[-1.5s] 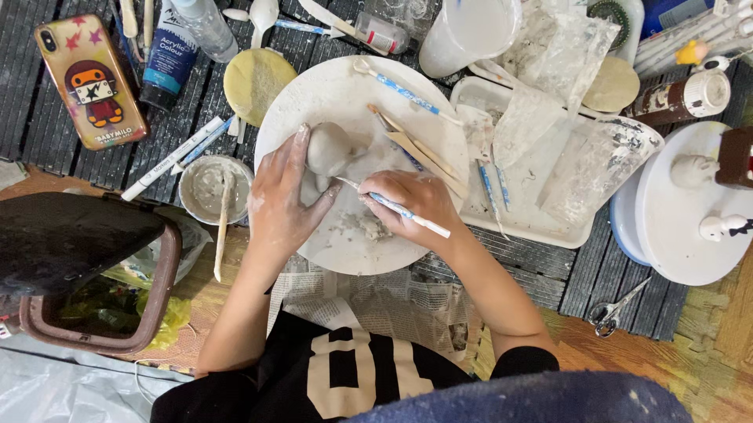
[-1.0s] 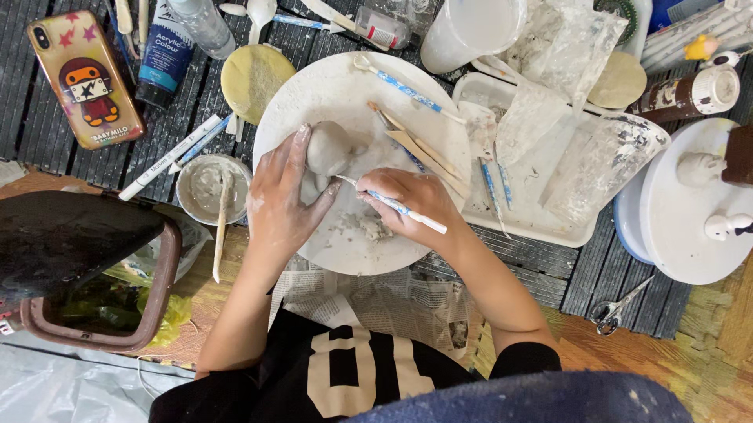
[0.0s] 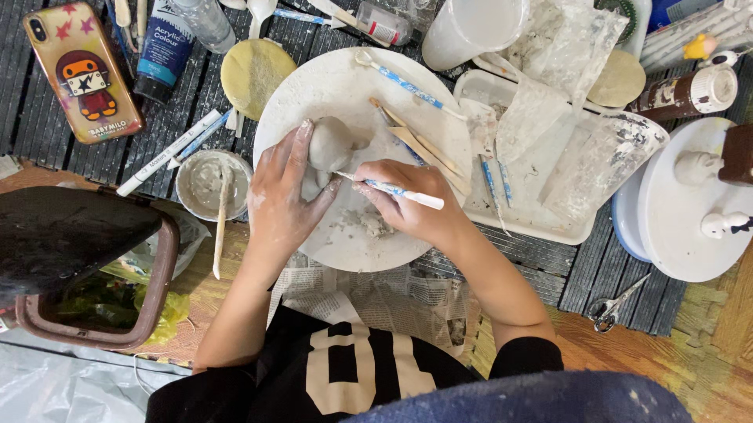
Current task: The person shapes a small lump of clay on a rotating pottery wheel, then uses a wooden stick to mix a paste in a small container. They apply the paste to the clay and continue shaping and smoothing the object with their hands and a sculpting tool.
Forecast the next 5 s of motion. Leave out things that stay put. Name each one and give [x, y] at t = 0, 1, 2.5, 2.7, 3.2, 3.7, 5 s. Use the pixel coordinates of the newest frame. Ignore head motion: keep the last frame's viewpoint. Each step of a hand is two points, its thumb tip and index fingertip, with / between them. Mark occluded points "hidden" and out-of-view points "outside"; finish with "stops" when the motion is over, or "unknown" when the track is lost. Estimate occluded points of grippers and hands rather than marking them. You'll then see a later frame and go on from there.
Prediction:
white and blue sculpting tool: [389, 189] [414, 187] [400, 205] [395, 203] [403, 212] stops
right hand: [362, 188]/[363, 177] [376, 187]/[381, 173] [367, 191]/[368, 180] [366, 193]/[369, 184] [368, 199]/[374, 189] [368, 194]/[370, 188] [366, 201]/[365, 189]

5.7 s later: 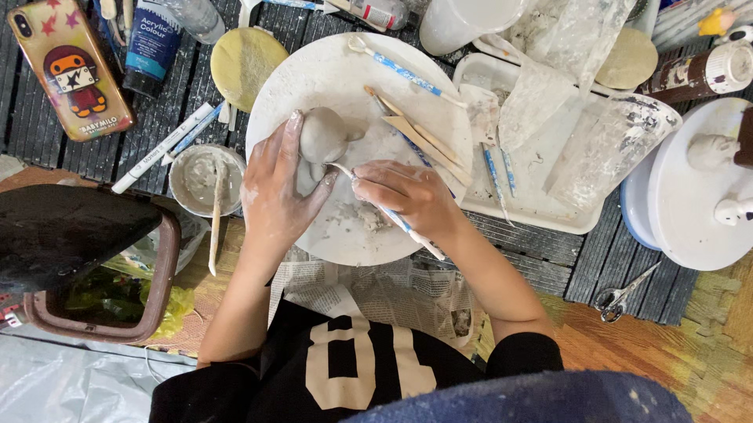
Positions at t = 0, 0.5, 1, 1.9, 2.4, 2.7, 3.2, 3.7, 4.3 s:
white and blue sculpting tool: [389, 214] [390, 215] [435, 193] [433, 179] [429, 181] [433, 183] [445, 201] [472, 176] [387, 112]
left hand: [333, 176]/[297, 112] [333, 177]/[297, 113] [339, 178]/[297, 111] [323, 171]/[294, 95] [332, 170]/[296, 95] [329, 173]/[294, 95] [353, 206]/[356, 196] [381, 234]/[373, 223] [330, 212]/[319, 217]
right hand: [367, 195]/[361, 185] [363, 194]/[360, 185] [393, 173]/[398, 169] [393, 167]/[396, 160] [393, 164]/[393, 156] [393, 167]/[393, 157] [391, 200]/[390, 198] [424, 177]/[420, 177] [370, 166]/[385, 125]

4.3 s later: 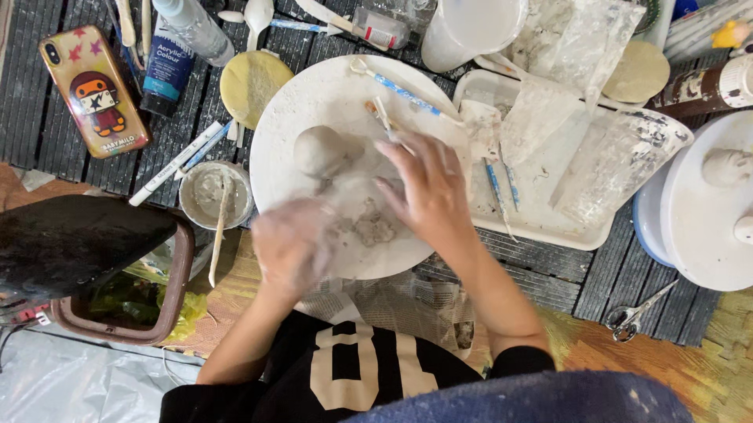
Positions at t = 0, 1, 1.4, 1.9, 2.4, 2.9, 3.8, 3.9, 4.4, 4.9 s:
grey clay figure: [322, 154] [320, 164] [319, 163] [321, 161] [327, 151] [339, 145] [324, 162] [323, 162] [325, 159] [328, 154]
left hand: [332, 225]/[320, 230] [329, 200]/[292, 150] [329, 200]/[290, 149] [328, 201]/[291, 151] [333, 196]/[286, 138] [355, 165]/[328, 110] [337, 188]/[299, 126] [338, 187]/[298, 128] [338, 189]/[298, 125] [353, 190]/[311, 112]
right hand: [370, 181]/[383, 142] [339, 186]/[305, 143] [334, 184]/[304, 145] [342, 169]/[314, 138] [372, 237]/[366, 216] [356, 249]/[347, 230] [368, 194]/[372, 150] [368, 193]/[372, 147] [369, 189]/[372, 157] [364, 256]/[369, 228]

